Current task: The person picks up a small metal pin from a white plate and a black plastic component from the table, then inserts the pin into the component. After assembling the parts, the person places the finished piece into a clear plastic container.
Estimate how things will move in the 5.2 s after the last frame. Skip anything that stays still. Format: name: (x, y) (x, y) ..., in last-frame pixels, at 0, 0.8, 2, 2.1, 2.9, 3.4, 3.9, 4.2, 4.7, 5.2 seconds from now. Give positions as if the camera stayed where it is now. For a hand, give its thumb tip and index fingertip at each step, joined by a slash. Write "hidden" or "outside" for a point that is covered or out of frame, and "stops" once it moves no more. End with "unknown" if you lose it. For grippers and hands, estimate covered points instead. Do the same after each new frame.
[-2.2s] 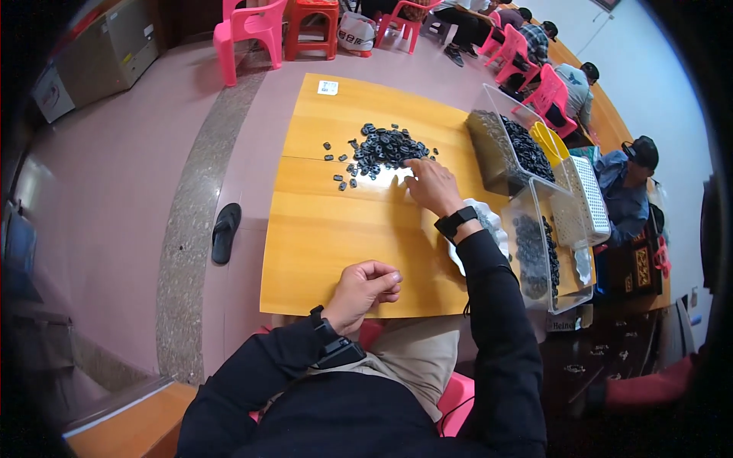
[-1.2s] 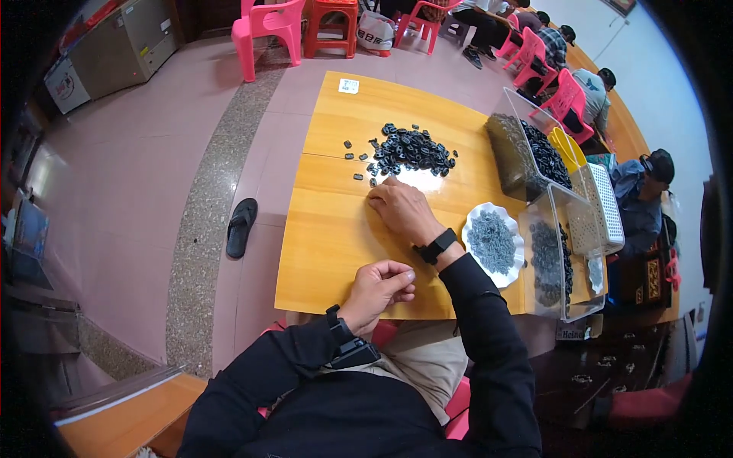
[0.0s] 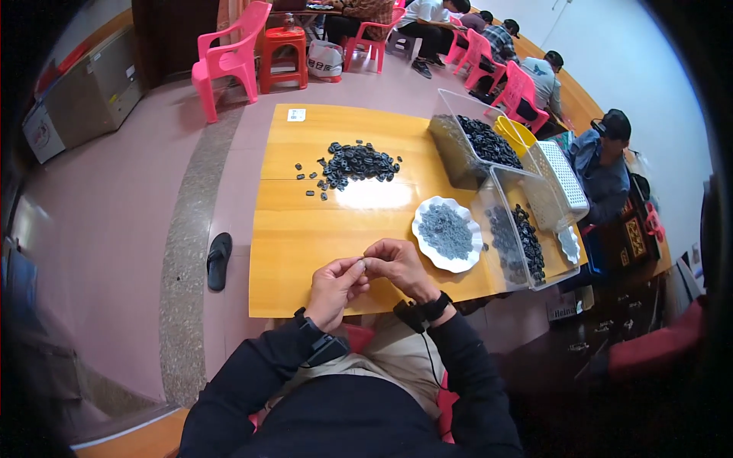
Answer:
small black plastic insert: (363, 262) (363, 266) (365, 268) (365, 269) (378, 275) (377, 275) stops
small metal pin: hidden hidden (449, 243) (445, 243) (380, 275) (378, 275) stops
left hand: (360, 264)/(363, 262) (360, 267)/(362, 271) (362, 270)/(366, 264) (363, 271)/(366, 264) (372, 275)/(378, 277) (370, 273)/(377, 277) (367, 273)/(370, 268) stops
right hand: (367, 260)/(365, 257) (443, 251)/(444, 246) (449, 243)/(448, 246) (445, 245)/(443, 247) (383, 277)/(381, 275) (383, 275)/(381, 273) (382, 273)/(378, 272) stops

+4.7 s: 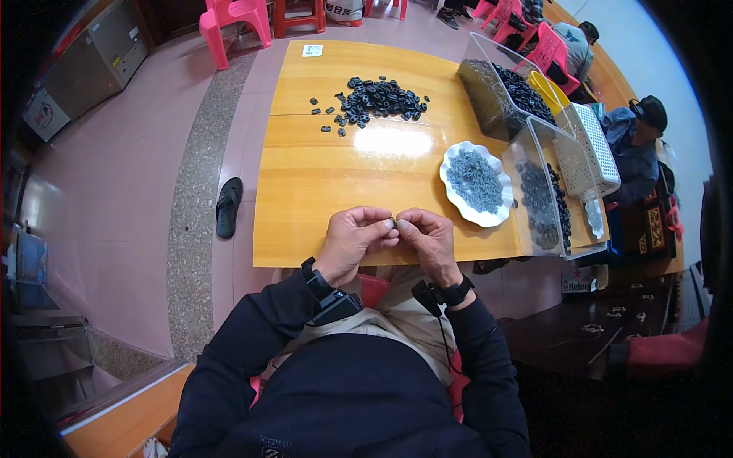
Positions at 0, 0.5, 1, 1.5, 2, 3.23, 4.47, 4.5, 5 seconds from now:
small black plastic insert: (394, 222) (394, 220) (391, 211) (378, 202) (378, 200) (376, 200) hidden hidden (379, 206)
black plastic oval buckle frame: hidden hidden hidden hidden (401, 115) (411, 191) (416, 195) (415, 195) (408, 200)
left hand: (387, 221)/(390, 216) (389, 221)/(391, 217) (382, 212)/(384, 208) (371, 202)/(374, 198) stops
right hand: (402, 224)/(398, 220) (400, 224)/(396, 223) (402, 212)/(396, 212) (399, 129)/(402, 125) (398, 115)/(405, 107) (420, 187)/(410, 179) (423, 197)/(412, 187) (423, 196)/(413, 187) (416, 203)/(407, 189)

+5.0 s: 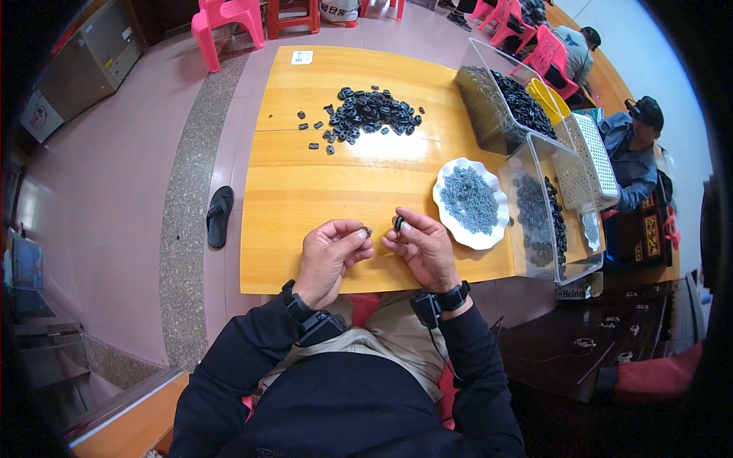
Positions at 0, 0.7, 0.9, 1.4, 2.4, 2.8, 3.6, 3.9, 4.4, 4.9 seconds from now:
small black plastic insert: (368, 231) (369, 233) (371, 235) (372, 237) (377, 238) (380, 240) (381, 246) (383, 235) hidden hidden
black plastic oval buckle frame: (399, 223) (389, 228) (388, 230) (386, 233) (383, 237) (383, 239) (383, 246) (385, 236) hidden hidden
left hand: (360, 232)/(362, 227) (361, 234)/(363, 228) (363, 235)/(366, 229) (364, 236)/(368, 232) (368, 240)/(370, 234) (371, 242)/(373, 237) (376, 248)/(379, 244) (376, 238)/(379, 237) (369, 234)/(373, 235) (369, 236)/(372, 235)
right hand: (406, 227)/(398, 211) (393, 237)/(389, 219) (390, 240)/(389, 222) (390, 242)/(386, 227) (388, 247)/(382, 230) (389, 248)/(383, 233) (385, 256)/(380, 242) (389, 246)/(383, 229) (546, 209)/(555, 196) (445, 177)/(442, 176)

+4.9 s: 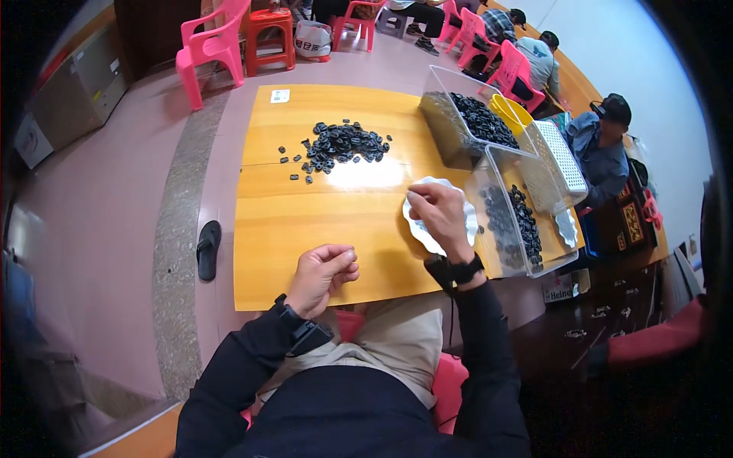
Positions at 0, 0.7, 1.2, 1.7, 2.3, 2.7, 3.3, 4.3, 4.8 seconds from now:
small black plastic insert: hidden (362, 165) (342, 213) (345, 244) (354, 249) (357, 254) (357, 258) (366, 265) (371, 264)
small metal pin: hidden hidden hidden hidden hidden (432, 219) (437, 217) (438, 223) (374, 262)
left hand: (349, 252)/(352, 252) (354, 252)/(358, 251) (335, 241)/(335, 233) (340, 246)/(343, 244) (350, 251)/(352, 251) (351, 255)/(353, 252) (356, 259)/(354, 256) (360, 267)/(361, 264) (365, 267)/(371, 270)
right hand: (413, 194)/(411, 194) (365, 168)/(366, 165) (344, 210)/(349, 219) (384, 228)/(382, 233) (433, 225)/(435, 222) (434, 221)/(436, 220) (440, 218)/(440, 216) (440, 222)/(436, 230) (376, 262)/(376, 266)

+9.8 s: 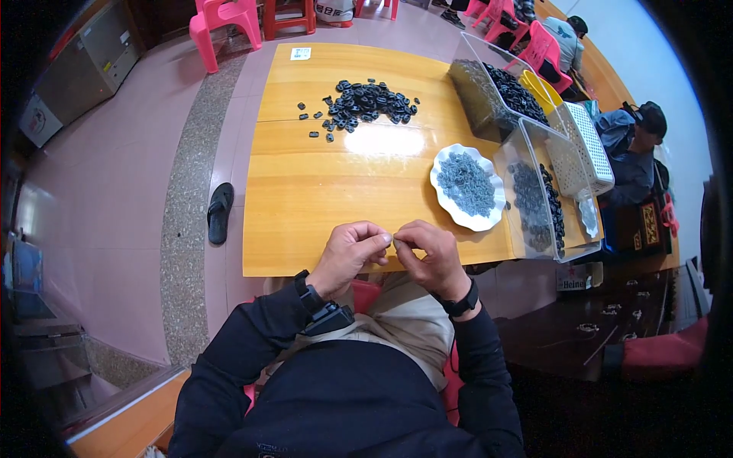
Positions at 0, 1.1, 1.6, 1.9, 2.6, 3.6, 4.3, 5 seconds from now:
small black plastic insert: (391, 237) (390, 237) (389, 235) (390, 235) (394, 239) (399, 252) (395, 254) (398, 258)
left hand: (386, 237)/(388, 242) (385, 234)/(388, 240) (384, 235)/(387, 239) (385, 234)/(387, 239) (388, 238)/(393, 244) (394, 250)/(397, 257) (394, 255)/(396, 261) (397, 256)/(396, 262)
right hand: (402, 242)/(401, 239) (393, 238)/(398, 237) (394, 238)/(392, 240) (394, 238)/(392, 239) (400, 238)/(394, 240) (407, 254)/(402, 244) (407, 256)/(403, 252) (464, 210)/(462, 204)

